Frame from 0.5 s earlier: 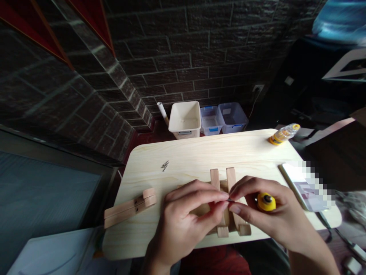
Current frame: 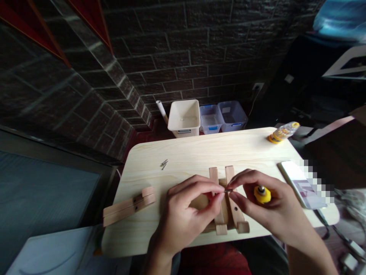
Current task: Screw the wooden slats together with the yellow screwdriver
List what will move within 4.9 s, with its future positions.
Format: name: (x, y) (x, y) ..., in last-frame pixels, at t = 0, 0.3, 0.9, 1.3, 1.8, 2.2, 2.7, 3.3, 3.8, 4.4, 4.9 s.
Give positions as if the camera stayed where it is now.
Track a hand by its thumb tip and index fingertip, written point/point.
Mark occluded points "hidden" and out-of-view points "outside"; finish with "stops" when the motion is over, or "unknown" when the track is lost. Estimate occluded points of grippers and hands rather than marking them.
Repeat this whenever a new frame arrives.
yellow and black screwdriver: (262, 194) (265, 197) (265, 192) (250, 186) (252, 171) (255, 168) (257, 165) (255, 166) stops
small metal screw: (227, 191) (229, 193) (231, 192) (223, 195) (212, 185) (212, 187) (217, 191) (218, 194) stops
left hand: (219, 194)/(225, 195) (221, 198)/(226, 196) (224, 196)/(228, 196) (222, 199)/(224, 199) (210, 190)/(211, 187) (212, 191)/(216, 185) (214, 193)/(219, 192) (212, 195)/(217, 198) (214, 194)/(218, 198) (213, 194)/(220, 197) (215, 194)/(220, 194)
right hand: (231, 194)/(230, 191) (232, 196)/(231, 194) (234, 197)/(234, 194) (224, 198)/(226, 195) (236, 172)/(236, 184) (241, 168)/(243, 182) (243, 166)/(245, 179) stops

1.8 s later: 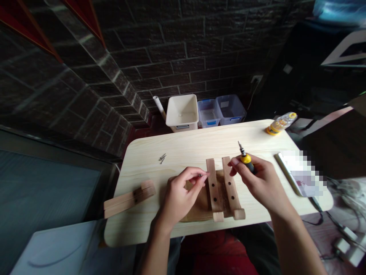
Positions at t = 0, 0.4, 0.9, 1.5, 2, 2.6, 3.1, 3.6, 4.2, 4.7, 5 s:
yellow and black screwdriver: (246, 159) (249, 156) (252, 154) (250, 155) (250, 154) (249, 154) (248, 155) (248, 154) (247, 154) stops
small metal screw: (208, 174) (208, 176) (213, 180) (214, 183) stops
left hand: (205, 179)/(207, 176) (208, 181)/(212, 174) (210, 182)/(215, 181) (208, 184)/(213, 187) (210, 184)/(214, 187) (210, 184)/(216, 186) (212, 184)/(216, 184) stops
right hand: (230, 161)/(231, 173) (235, 157)/(238, 171) (238, 155)/(241, 168) (236, 154)/(240, 168) (237, 154)/(238, 165) (238, 154)/(239, 166) (237, 154)/(239, 167) (236, 154)/(238, 166) (236, 153)/(238, 167) (233, 155)/(236, 166) (233, 156)/(235, 166)

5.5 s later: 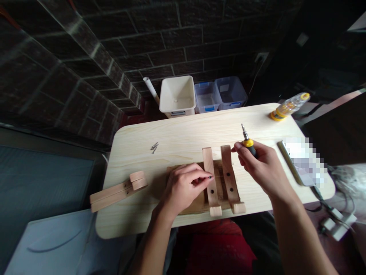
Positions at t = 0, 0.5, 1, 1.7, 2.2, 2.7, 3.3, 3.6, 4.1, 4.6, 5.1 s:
left hand: (211, 178)/(212, 179) (210, 179)/(212, 179) (211, 178)/(212, 179) (208, 177)/(213, 176) (207, 174)/(209, 172) (206, 175)/(209, 174) (209, 177)/(211, 177) stops

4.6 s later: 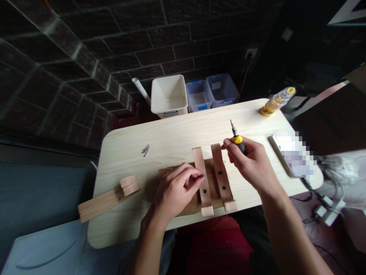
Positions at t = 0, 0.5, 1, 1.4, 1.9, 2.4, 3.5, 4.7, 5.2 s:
yellow and black screwdriver: (237, 140) (237, 140) (232, 148) (209, 169) (212, 164) (221, 159) (206, 169) (229, 151) (232, 149)
right hand: (224, 141)/(225, 153) (223, 141)/(225, 153) (216, 156)/(226, 166) (205, 178)/(208, 182) (209, 172)/(212, 177) (219, 167)/(225, 174) (205, 178)/(204, 181) (223, 157)/(234, 166) (226, 156)/(235, 164)

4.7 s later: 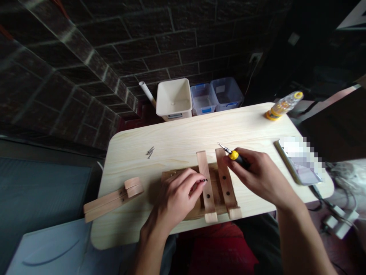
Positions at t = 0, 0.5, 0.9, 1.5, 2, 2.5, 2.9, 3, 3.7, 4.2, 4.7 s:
yellow and black screwdriver: (234, 156) (237, 154) (239, 154) (227, 157) (230, 172) (226, 177) (215, 175) stops
right hand: (228, 162)/(239, 172) (231, 162)/(240, 170) (232, 162)/(242, 171) (234, 161)/(223, 160) (218, 174)/(222, 174) (212, 177)/(216, 184) (202, 183)/(210, 188) (202, 183)/(211, 190) (198, 184)/(211, 195) stops

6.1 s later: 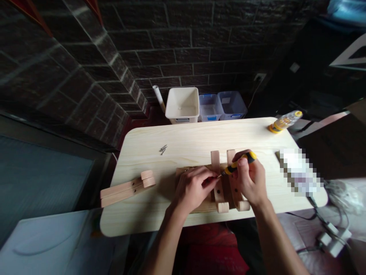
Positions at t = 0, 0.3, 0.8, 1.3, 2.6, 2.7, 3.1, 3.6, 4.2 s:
yellow and black screwdriver: (237, 164) (239, 163) (243, 168) (247, 165) (239, 174) (237, 178) (226, 173) (222, 176) (225, 176)
right hand: (238, 157)/(234, 163) (237, 156)/(236, 163) (246, 159)/(242, 167) (242, 158)/(242, 165) (230, 177)/(229, 177) (229, 183)/(226, 181) (217, 181)/(209, 172) (227, 175)/(208, 168) (237, 185)/(218, 174)

